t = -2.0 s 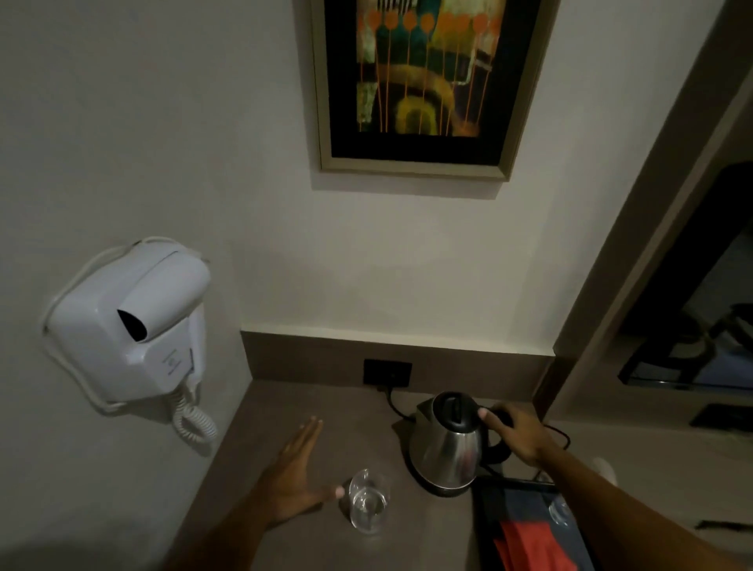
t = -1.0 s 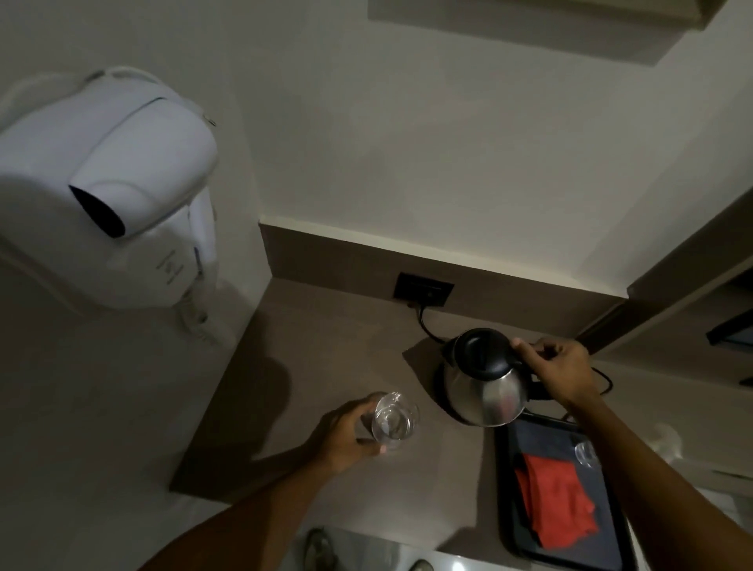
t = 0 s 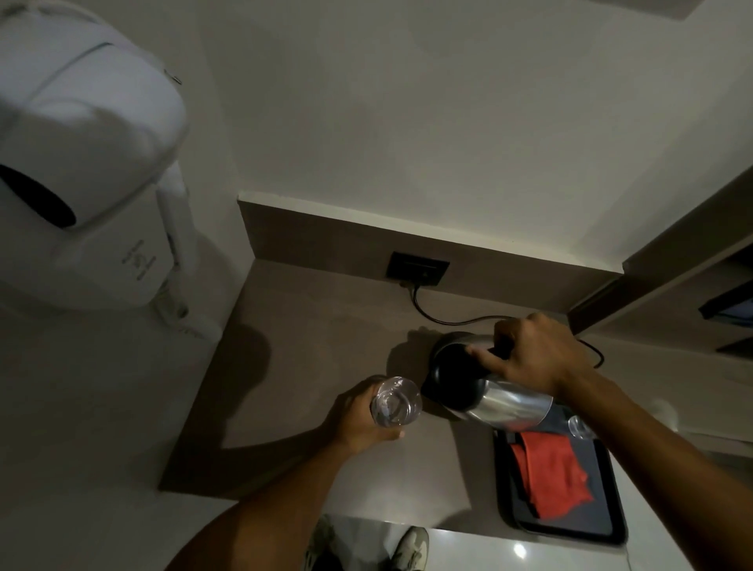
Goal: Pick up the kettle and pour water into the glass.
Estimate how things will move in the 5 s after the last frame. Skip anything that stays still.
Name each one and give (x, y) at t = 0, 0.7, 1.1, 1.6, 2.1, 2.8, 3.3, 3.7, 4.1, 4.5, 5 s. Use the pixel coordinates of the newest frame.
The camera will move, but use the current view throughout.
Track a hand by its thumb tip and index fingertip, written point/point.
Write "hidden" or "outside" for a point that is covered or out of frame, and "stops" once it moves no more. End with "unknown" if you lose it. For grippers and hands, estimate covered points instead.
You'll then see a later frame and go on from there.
right hand: (472, 346)/(507, 356) (469, 349)/(506, 355) (467, 351)/(504, 355) (455, 345)/(494, 347) (450, 341)/(491, 344) (440, 340)/(485, 345) (440, 339)/(483, 342) (436, 336)/(478, 337) (435, 337)/(474, 337) (427, 338)/(468, 339) (427, 335)/(468, 341)

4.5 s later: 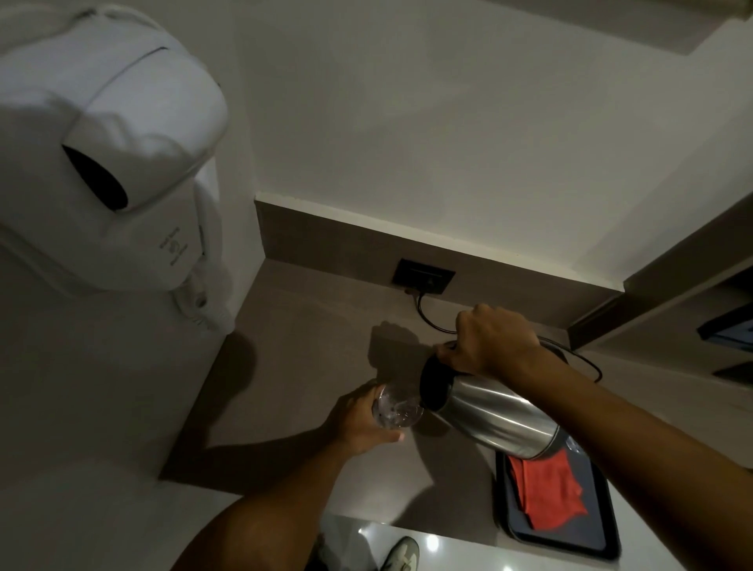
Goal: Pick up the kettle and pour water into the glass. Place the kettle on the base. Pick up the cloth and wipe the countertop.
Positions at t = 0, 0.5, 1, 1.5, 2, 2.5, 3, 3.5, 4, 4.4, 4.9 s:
stainless steel electric kettle: (488, 405) (479, 400) (475, 389) (482, 360) (491, 364) stops
clear drinking glass: (398, 407) (397, 407) (398, 406) (396, 405) (397, 407) (387, 400) (328, 344) (306, 316) stops
red cloth: (548, 490) (548, 490) (548, 490) (548, 490) (548, 490) (548, 490) (548, 490) (548, 490) (548, 490) (535, 465) (411, 443)
left hand: (408, 437)/(390, 383) (411, 437)/(392, 383) (408, 440)/(396, 386) (408, 439)/(395, 384) (411, 441)/(397, 386) (402, 431)/(386, 380) (342, 375)/(327, 345) (322, 340)/(308, 311) (325, 341)/(305, 315) (330, 424)/(305, 405) (321, 442)/(308, 402)
right hand: (433, 342)/(472, 344) (433, 339)/(472, 346) (477, 344)/(503, 366) (540, 328)/(531, 354) (555, 340)/(544, 365) (561, 343)/(548, 370) (559, 342)/(544, 369) (557, 340)/(543, 369) (554, 408)/(561, 400) (509, 468)/(541, 442) (408, 469)/(416, 427)

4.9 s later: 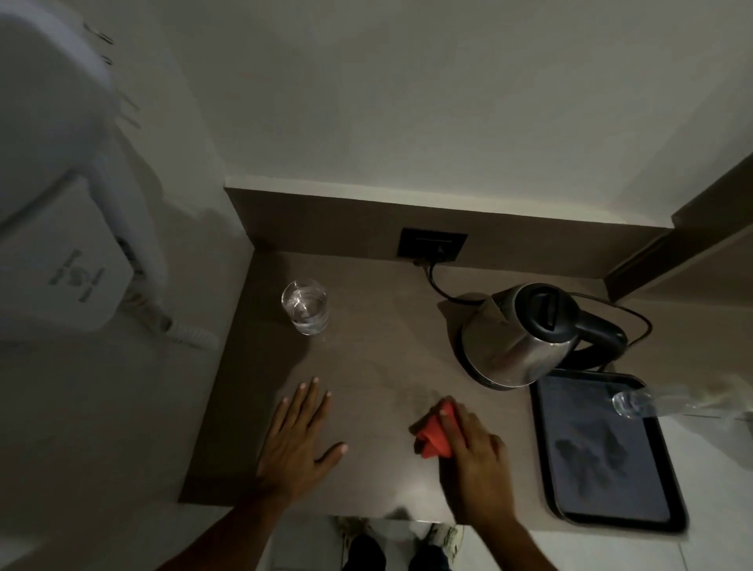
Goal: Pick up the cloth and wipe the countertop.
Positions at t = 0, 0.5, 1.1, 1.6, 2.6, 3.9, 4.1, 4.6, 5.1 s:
clear drinking glass: (306, 307) (306, 307) (306, 307) (306, 307) (306, 307) (306, 307) (305, 304) (352, 339) (425, 411)
red cloth: (440, 432) (418, 447) (439, 403) (411, 408) (469, 431) (592, 451) (591, 454) (600, 460) (600, 457)
left hand: (342, 444)/(323, 401) (317, 437)/(317, 393) (318, 434)/(315, 394) (317, 431)/(315, 395) (314, 430)/(313, 397) (334, 346)/(286, 314) (333, 319)/(291, 293) (374, 364)/(349, 332) (448, 443)/(421, 387)
right hand: (440, 461)/(444, 415) (405, 489)/(398, 434) (417, 425)/(423, 387) (385, 442)/(397, 396) (457, 464)/(463, 418) (581, 470)/(591, 435) (591, 481)/(597, 448) (607, 493)/(609, 478) (581, 500)/(601, 470)

